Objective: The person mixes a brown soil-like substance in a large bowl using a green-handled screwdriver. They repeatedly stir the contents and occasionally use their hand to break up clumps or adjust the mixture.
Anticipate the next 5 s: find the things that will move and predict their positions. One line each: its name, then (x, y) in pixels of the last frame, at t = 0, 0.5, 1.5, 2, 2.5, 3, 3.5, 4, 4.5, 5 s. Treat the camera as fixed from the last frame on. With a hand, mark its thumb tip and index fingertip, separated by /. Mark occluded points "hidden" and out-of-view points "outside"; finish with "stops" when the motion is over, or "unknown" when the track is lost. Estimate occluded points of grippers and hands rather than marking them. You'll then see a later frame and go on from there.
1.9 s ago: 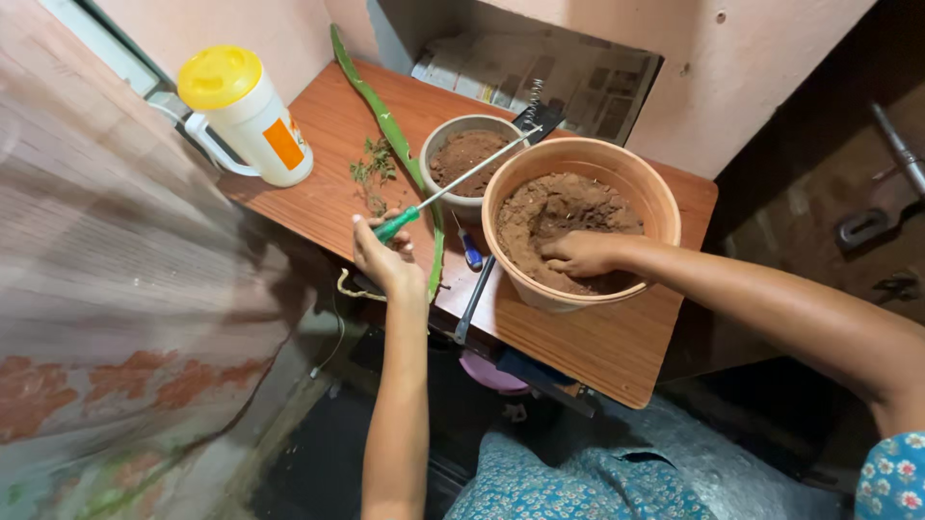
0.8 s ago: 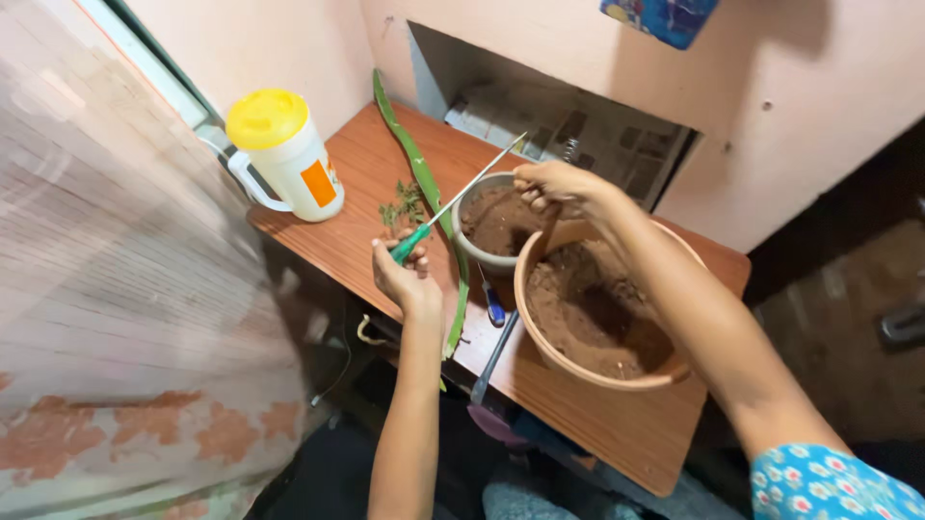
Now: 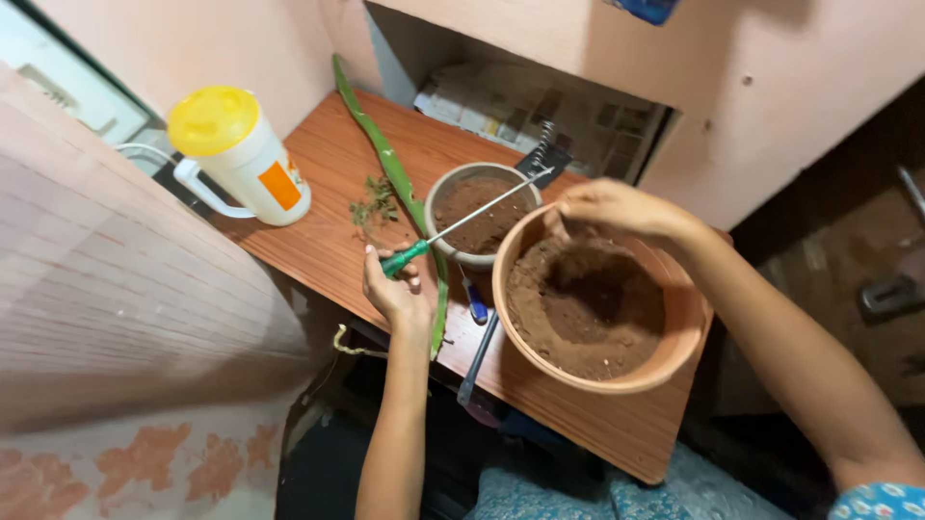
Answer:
green-handled screwdriver: (460, 224) (463, 253) (492, 225) (476, 207) (401, 184) (450, 193) (499, 210) (498, 217) (525, 232) (531, 224)
left hand: (366, 250)/(384, 256) (381, 265)/(400, 272) (386, 253)/(406, 261) (376, 244)/(395, 250) (322, 241)/(342, 242) (356, 244)/(377, 246) (390, 247)/(411, 253) (386, 258)/(409, 262) (418, 261)/(438, 269) (423, 256)/(444, 265)
right hand: (562, 211)/(551, 229) (603, 324)/(579, 301) (566, 342)/(563, 334) (545, 286)/(556, 304) (470, 173)/(485, 179) (555, 204)/(539, 211) (584, 300)/(586, 292) (582, 328)/(569, 307) (559, 332)/(559, 317) (556, 331)/(563, 328)

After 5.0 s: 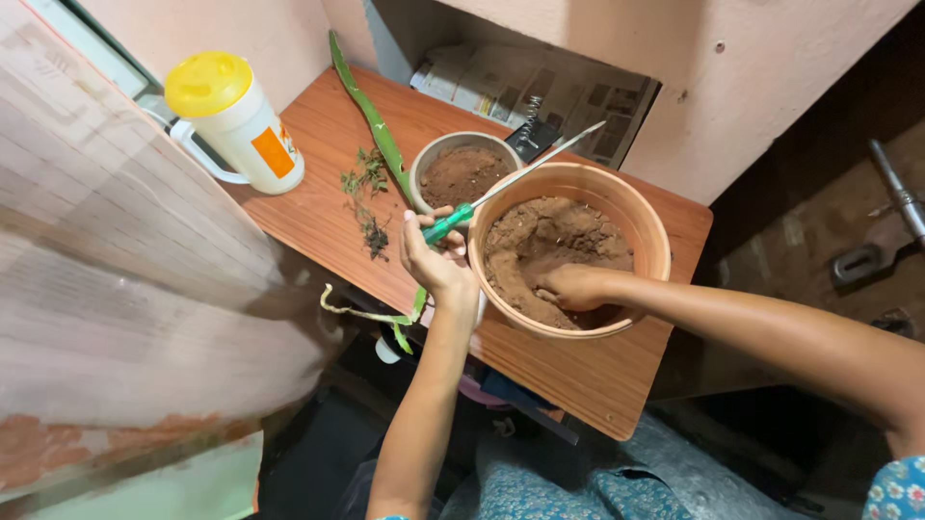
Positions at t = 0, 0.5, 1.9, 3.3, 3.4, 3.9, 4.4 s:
green-handled screwdriver: (506, 183) (475, 155) (483, 158) (473, 178) (468, 177) (404, 161) (394, 162)
left hand: (404, 217)/(424, 225) (374, 197)/(395, 202) (381, 197)/(401, 201) (366, 214)/(388, 221) (363, 214)/(385, 221) (314, 221)/(337, 221) (304, 224)/(326, 224)
right hand: (538, 295)/(546, 294) (535, 268)/(556, 281) (559, 253)/(542, 249) (543, 299)/(559, 296) (539, 296)/(563, 297) (469, 176)/(497, 184) (468, 155)/(453, 147)

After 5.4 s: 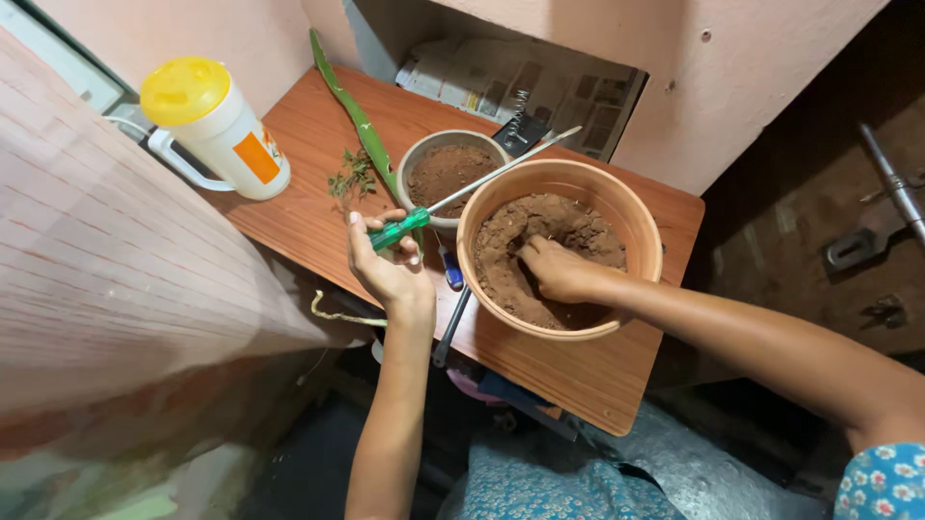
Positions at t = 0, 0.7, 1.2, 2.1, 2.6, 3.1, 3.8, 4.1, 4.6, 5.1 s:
green-handled screwdriver: (467, 189) (462, 190) (428, 160) (392, 195) (494, 232) (468, 225) (499, 214) (467, 228) (494, 231) (505, 225)
left hand: (347, 218)/(373, 228) (344, 222)/(368, 229) (322, 217)/(347, 217) (247, 244)/(285, 243) (485, 173)/(495, 201) (382, 144)/(401, 190) (467, 132)/(479, 176) (349, 167)/(384, 211) (423, 169)/(444, 212) (434, 152)/(452, 191)
right hand: (539, 286)/(526, 263) (549, 303)/(552, 299) (518, 220)/(516, 229) (542, 156)/(523, 146) (598, 234)/(584, 221) (586, 221)/(571, 206) (574, 215)/(568, 206) stops

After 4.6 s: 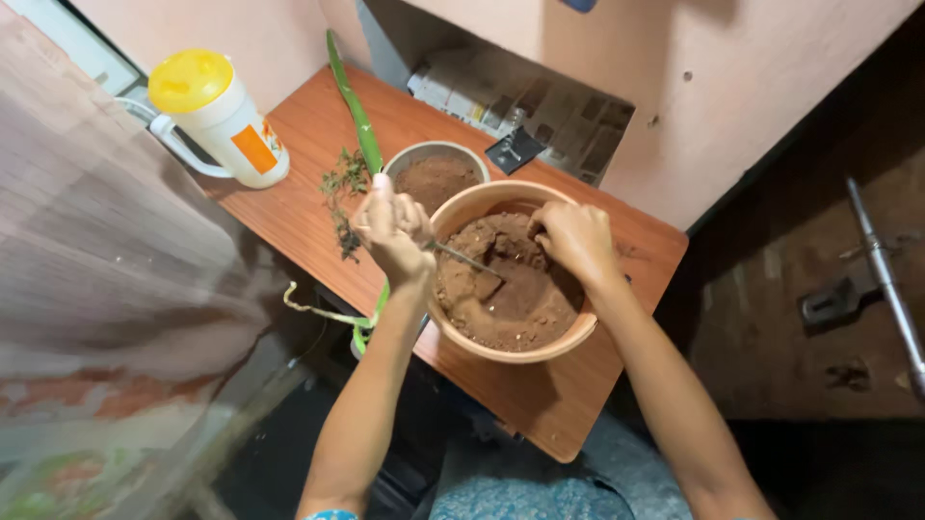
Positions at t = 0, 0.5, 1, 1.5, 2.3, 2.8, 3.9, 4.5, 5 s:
green-handled screwdriver: (441, 247) (448, 243) (400, 222) (427, 244) (420, 215) (404, 246) (429, 221) (423, 250) (461, 265)
left hand: (376, 182)/(394, 225) (383, 168)/(399, 206) (260, 162)/(305, 205) (355, 175)/(377, 213) (355, 129)/(382, 190) (283, 182)/(320, 227) (357, 154)/(372, 191) (331, 187)/(355, 232) (458, 204)/(466, 240)
right hand: (540, 238)/(536, 230) (542, 241)/(537, 234) (542, 239)/(537, 230) (547, 251)/(527, 224) (550, 249)/(528, 224) (549, 247)/(524, 223) (547, 252)/(525, 226) (544, 246)/(534, 230) (562, 259)/(549, 246)

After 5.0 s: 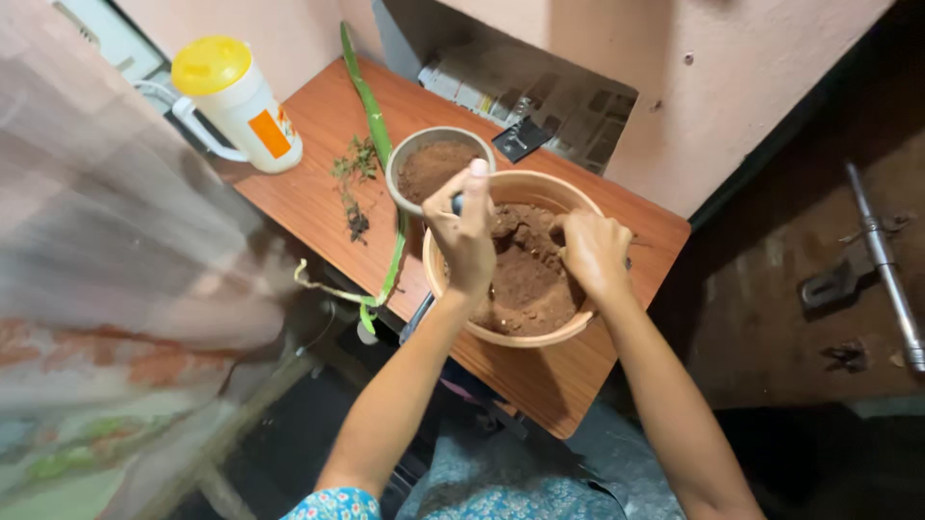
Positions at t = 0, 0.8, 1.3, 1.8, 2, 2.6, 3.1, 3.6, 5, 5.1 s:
green-handled screwdriver: (473, 238) (447, 246) (443, 231) (454, 236) (484, 207) (474, 219) (457, 245) (528, 264) (586, 268) (588, 267)
large orange plastic pot: (515, 259) (531, 252) (529, 254) (529, 255) (532, 256) (531, 259) (529, 258) (532, 253) (526, 254) (535, 258)
left hand: (472, 180)/(479, 215) (399, 195)/(417, 230) (345, 187)/(379, 229) (370, 165)/(394, 215) (464, 143)/(473, 190) (409, 131)/(423, 192) (400, 171)/(410, 216) (527, 246)/(498, 276) (643, 263)/(610, 282) (634, 254)/(587, 278)
right hand: (572, 245)/(559, 232) (562, 280)/(543, 227) (565, 276)/(546, 229) (565, 276)/(544, 230) (567, 273)/(545, 231) (566, 270)/(544, 231) (563, 268)/(543, 231) (563, 264)/(543, 227) (556, 234)/(561, 223) (610, 196)/(566, 198)

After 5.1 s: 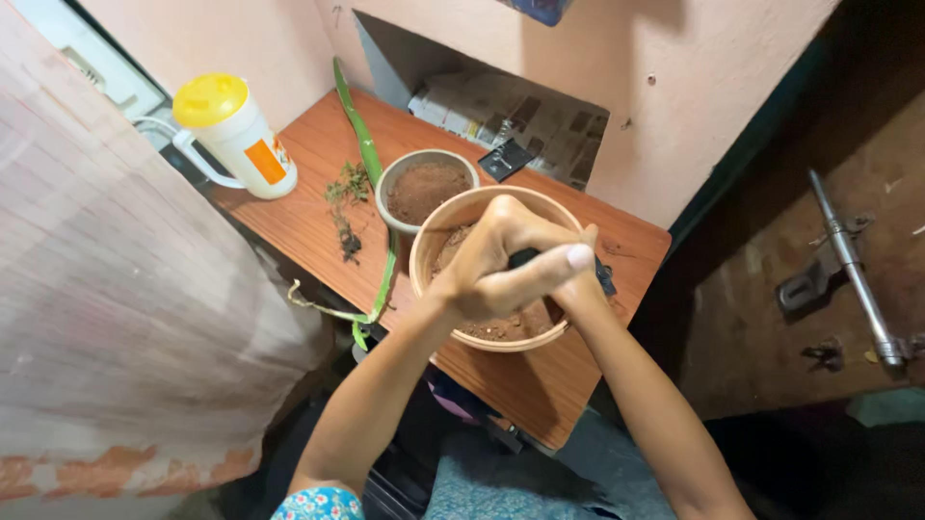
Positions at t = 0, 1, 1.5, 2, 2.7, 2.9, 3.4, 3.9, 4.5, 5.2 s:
green-handled screwdriver: (526, 266) (533, 260) (549, 280) (541, 287) (474, 324) (425, 270) (415, 272) (421, 270) (398, 264) (369, 215)
left hand: (562, 252)/(528, 277) (585, 256)/(544, 282) (596, 283)/(593, 288) (585, 296)/(573, 310) (498, 344)/(485, 357) (359, 264)/(379, 292) (347, 234)/(372, 269) (345, 221)/(368, 255) (324, 218)/(354, 243) (267, 139)/(299, 193)
right hand: (564, 206)/(526, 210) (526, 235)/(519, 233) (528, 245)/(522, 241) (527, 244)/(517, 239) (535, 241)/(517, 244) (538, 241)/(519, 244) (538, 241)/(520, 245) (542, 253)/(519, 242) (543, 236)/(523, 228) (553, 240)/(534, 218)

